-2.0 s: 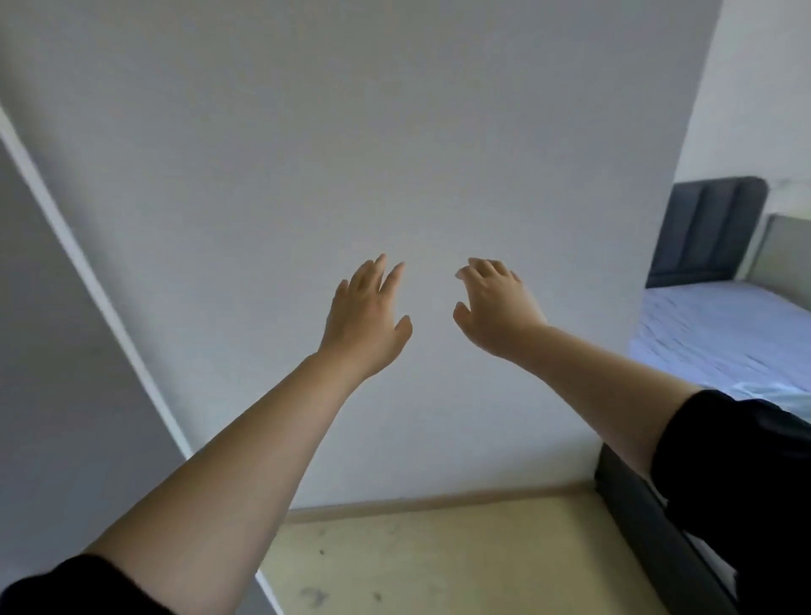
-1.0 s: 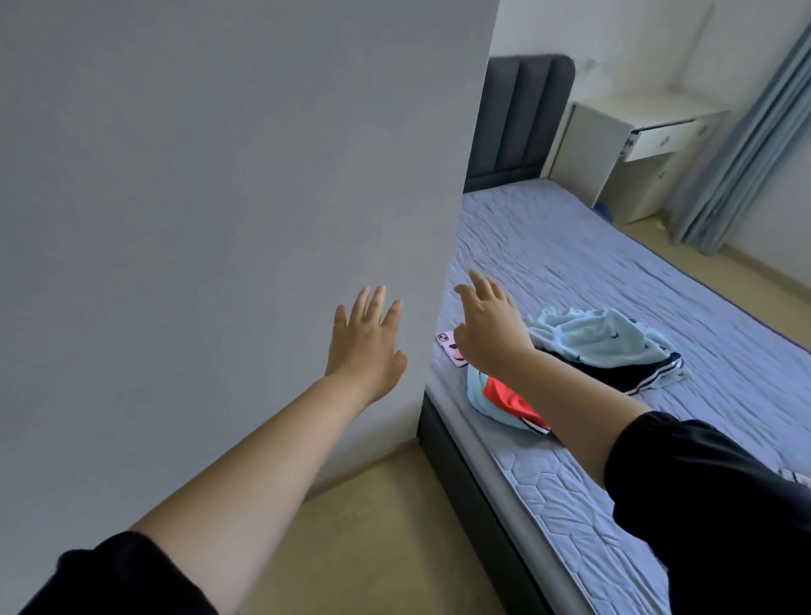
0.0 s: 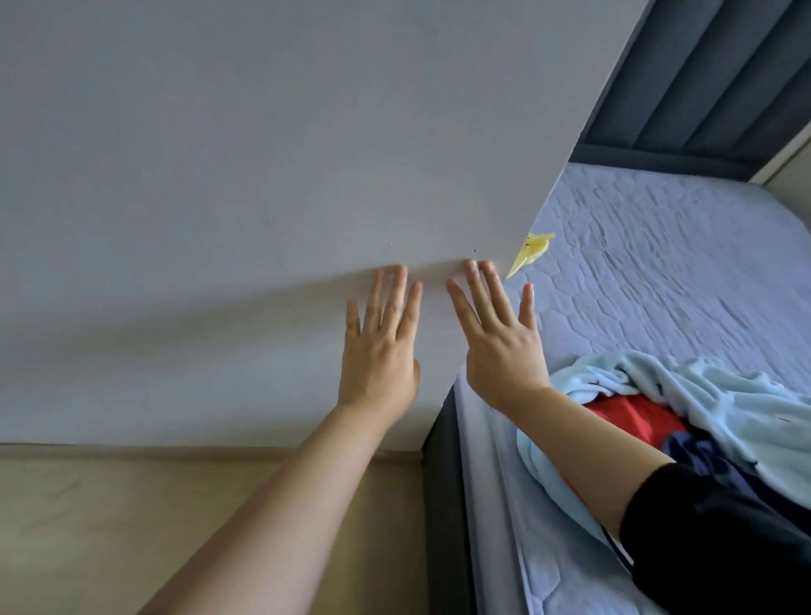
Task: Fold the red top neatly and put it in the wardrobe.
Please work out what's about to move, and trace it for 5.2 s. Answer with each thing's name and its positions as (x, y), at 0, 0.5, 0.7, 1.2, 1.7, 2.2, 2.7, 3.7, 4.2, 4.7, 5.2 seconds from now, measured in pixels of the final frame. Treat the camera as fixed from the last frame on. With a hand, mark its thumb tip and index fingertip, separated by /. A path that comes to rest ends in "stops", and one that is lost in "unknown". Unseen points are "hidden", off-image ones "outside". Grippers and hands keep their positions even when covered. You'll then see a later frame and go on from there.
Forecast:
red polo shirt: (634, 420) (634, 420) (634, 420) (585, 436) (639, 485) (661, 478) (598, 486) (445, 537) (463, 531) (503, 543) (536, 565)
dark blue pajamas with white stripes: (716, 467) (716, 467) (716, 467) (716, 467) (716, 467) (716, 467) (716, 467) (716, 467) (705, 506) outside outside
light blue fleece garment: (729, 408) (729, 408) (729, 408) (729, 408) (729, 408) (729, 408) (729, 408) (729, 408) (757, 457) outside outside
left hand: (404, 355)/(410, 279) (462, 488)/(460, 432) (526, 546)/(513, 488) (571, 592)/(542, 539) (551, 510)/(573, 502) (625, 583)/(634, 566) (542, 542)/(556, 529) (559, 558)/(506, 501) (555, 555)/(559, 505) (599, 593)/(609, 545) (596, 581)/(605, 567)
right hand: (493, 341)/(461, 277) (518, 455)/(504, 413) (580, 508)/(573, 465) (627, 536)/(621, 512) (651, 563)/(686, 609) (643, 546)/(645, 563) (691, 536)/(669, 527) (577, 540)/(571, 467) (604, 491)/(588, 468) (753, 534)/(750, 504) (627, 596)/(594, 530)

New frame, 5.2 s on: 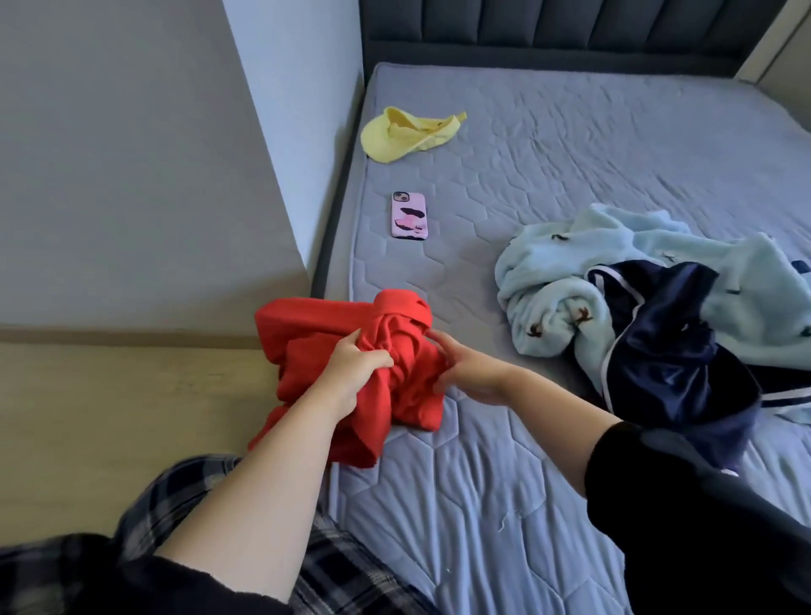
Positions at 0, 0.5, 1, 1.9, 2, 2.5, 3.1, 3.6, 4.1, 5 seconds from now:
red polo shirt: (367, 380) (371, 311) (373, 338) (363, 355) (367, 352) (366, 360) (377, 319) (351, 342) (384, 357) (359, 345)
left hand: (388, 361)/(394, 343) (277, 306)/(297, 287) (361, 377)/(347, 331) (344, 297)/(351, 304) (368, 309)/(369, 313) (364, 320)/(369, 321) (360, 329)/(354, 333) (262, 332)/(274, 339) (388, 353)/(391, 313) (304, 284)/(340, 298)
right hand: (435, 388)/(417, 335) (489, 259)/(495, 254) (421, 372)/(441, 318) (454, 284)/(437, 287) (456, 271)/(438, 268) (397, 349)/(423, 314) (467, 207)/(465, 211) (401, 357)/(448, 331) (395, 314)/(394, 318) (465, 262)/(447, 264)

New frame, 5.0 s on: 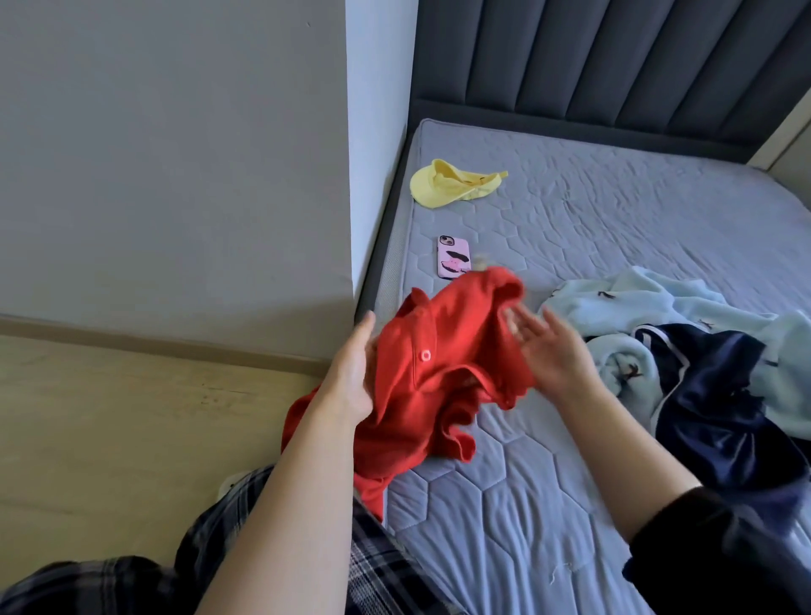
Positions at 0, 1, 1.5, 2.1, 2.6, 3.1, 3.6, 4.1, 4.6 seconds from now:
red polo shirt: (424, 378) (434, 389) (439, 416) (428, 422) (433, 405) (122, 286) outside outside outside
left hand: (380, 314)/(414, 331) (365, 321)/(381, 320) (422, 347)/(422, 343) (402, 387)/(428, 361) (394, 330)/(387, 336) outside unknown
right hand: (529, 309)/(515, 310) (524, 333)/(518, 326) (503, 348)/(514, 372) (469, 369)/(466, 332) (437, 304)/(450, 306) outside outside outside unknown

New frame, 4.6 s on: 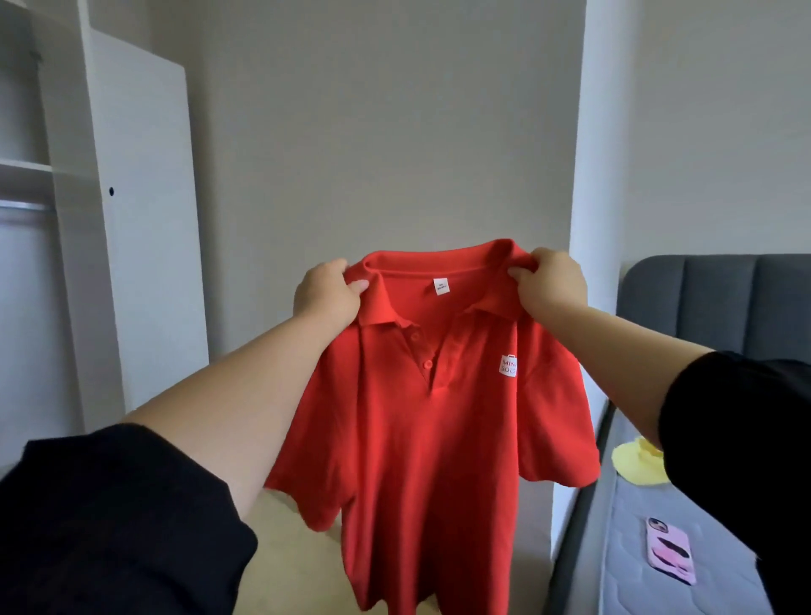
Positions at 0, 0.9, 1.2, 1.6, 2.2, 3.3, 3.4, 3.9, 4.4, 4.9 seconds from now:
red polo shirt: (431, 425) (709, 502) outside outside outside outside outside outside outside outside
left hand: (361, 277)/(347, 278) (602, 251)/(572, 267) (576, 449)/(565, 454) (599, 478)/(599, 488) outside outside outside outside outside outside
right hand: (516, 266)/(522, 274) outside (777, 506)/(793, 517) (746, 497)/(749, 508) outside outside outside outside outside outside

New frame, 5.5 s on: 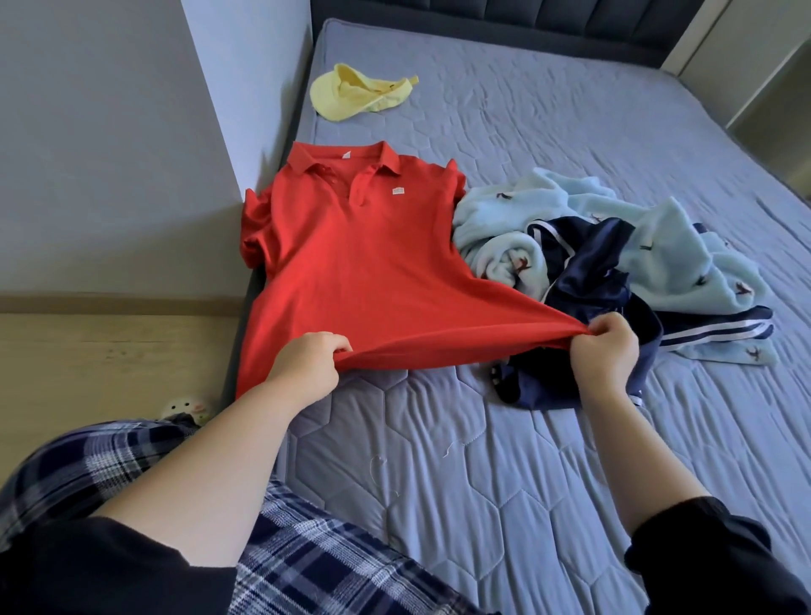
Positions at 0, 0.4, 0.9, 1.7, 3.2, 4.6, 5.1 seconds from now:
red polo shirt: (367, 264) (365, 288) (360, 291) (356, 284) (370, 267) (363, 254) (355, 271)
left hand: (318, 362)/(353, 353) (346, 411)/(365, 408) (310, 365)/(329, 360) (249, 429)/(252, 438) (216, 240)/(211, 245) (323, 257)/(328, 246) (292, 270)/(309, 277)
right hand: (588, 345)/(584, 331) (550, 387)/(541, 381) (411, 351)/(406, 341) (331, 334)/(348, 309) (319, 282)/(331, 257) (366, 270)/(379, 245) (365, 271)/(377, 246)

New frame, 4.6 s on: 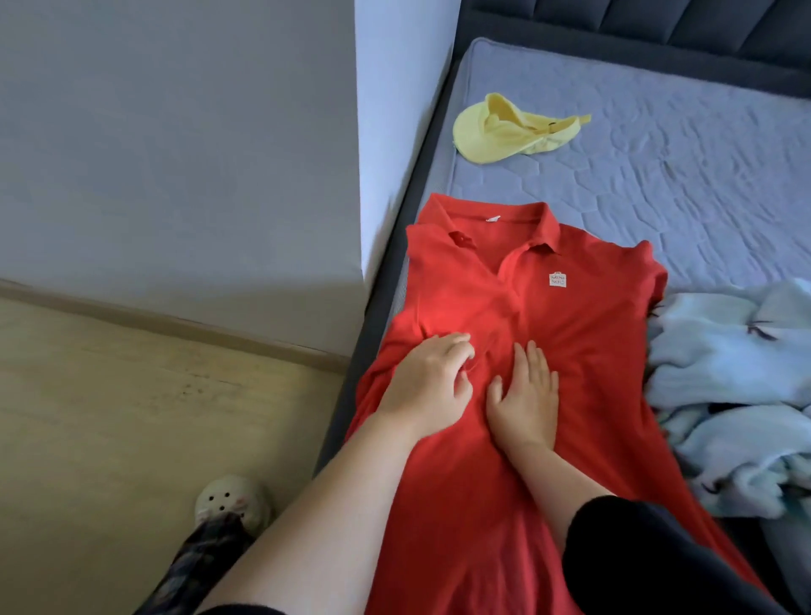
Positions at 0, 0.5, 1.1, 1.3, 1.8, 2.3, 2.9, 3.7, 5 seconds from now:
red polo shirt: (513, 380) (490, 389) (501, 396) (498, 396) (504, 405) (510, 410) (520, 418) stops
left hand: (455, 372)/(464, 357) (405, 369)/(425, 384) (400, 339)/(408, 346) (387, 350)/(392, 347) (389, 354)/(394, 360) (487, 371)/(486, 323) (501, 378)/(485, 326) (497, 381)/(484, 326) (493, 361)/(494, 329)
right hand: (498, 381)/(520, 346) (497, 380)/(517, 345) (483, 296)/(490, 309) (501, 318)/(505, 316) (486, 342)/(493, 352) (561, 325)/(571, 301) (595, 315)/(594, 328) (592, 310)/(581, 319) (632, 373)/(624, 359)

